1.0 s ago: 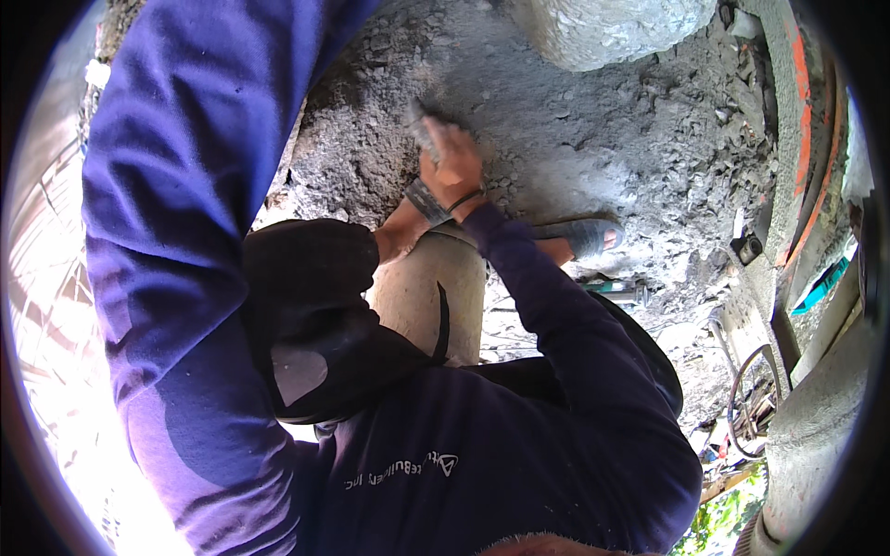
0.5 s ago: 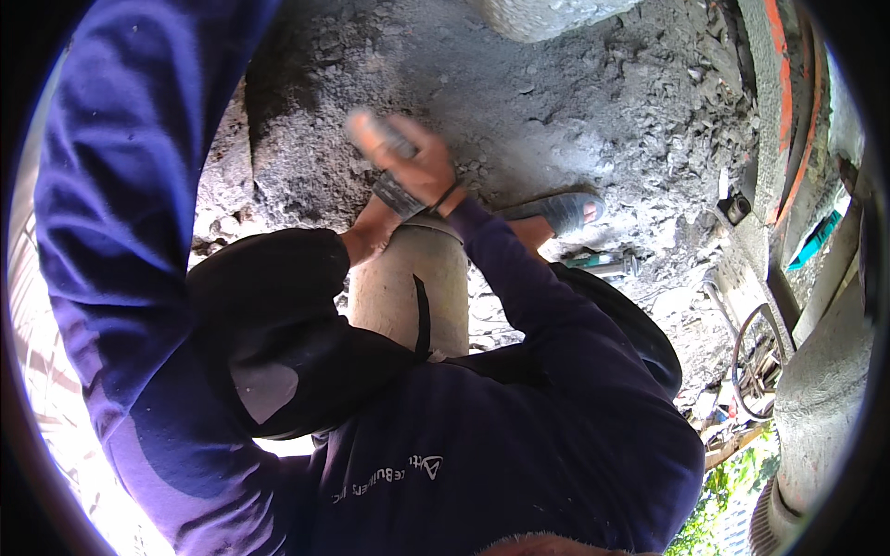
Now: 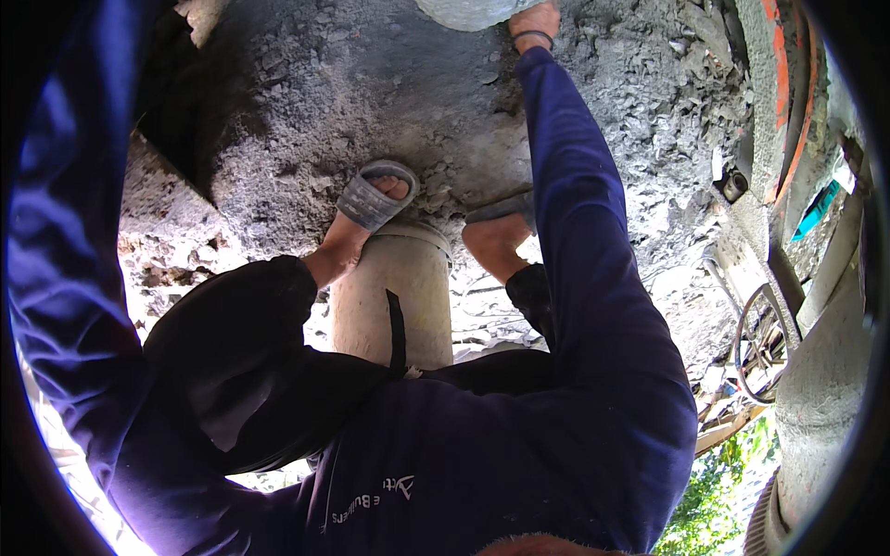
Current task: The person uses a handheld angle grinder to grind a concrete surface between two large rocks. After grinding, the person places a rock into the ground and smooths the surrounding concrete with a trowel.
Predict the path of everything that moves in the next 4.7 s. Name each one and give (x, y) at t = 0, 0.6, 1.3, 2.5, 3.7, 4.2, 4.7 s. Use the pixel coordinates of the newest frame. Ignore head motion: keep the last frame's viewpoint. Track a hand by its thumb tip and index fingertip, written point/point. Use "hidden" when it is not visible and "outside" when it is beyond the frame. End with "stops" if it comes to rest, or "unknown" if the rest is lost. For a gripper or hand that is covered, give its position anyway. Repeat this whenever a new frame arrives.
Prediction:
large hollow concrete boulder: (473, 11) (448, 23) (461, 18) outside hidden hidden hidden
right hand: outside (477, 6)/outside (446, 22)/(456, 7) (434, 29)/(438, 10) (469, 13)/(486, 8) (415, 24)/(427, 24) (309, 99)/(307, 74)

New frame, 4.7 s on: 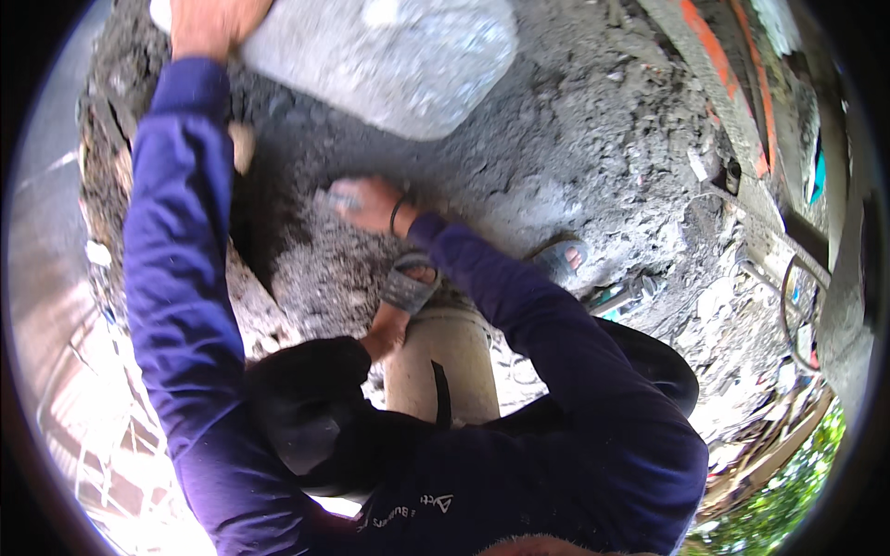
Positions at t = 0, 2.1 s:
small gray rubbing stone: (338, 202) (640, 245)
right hand: (337, 214)/(331, 193) (632, 253)/(642, 233)

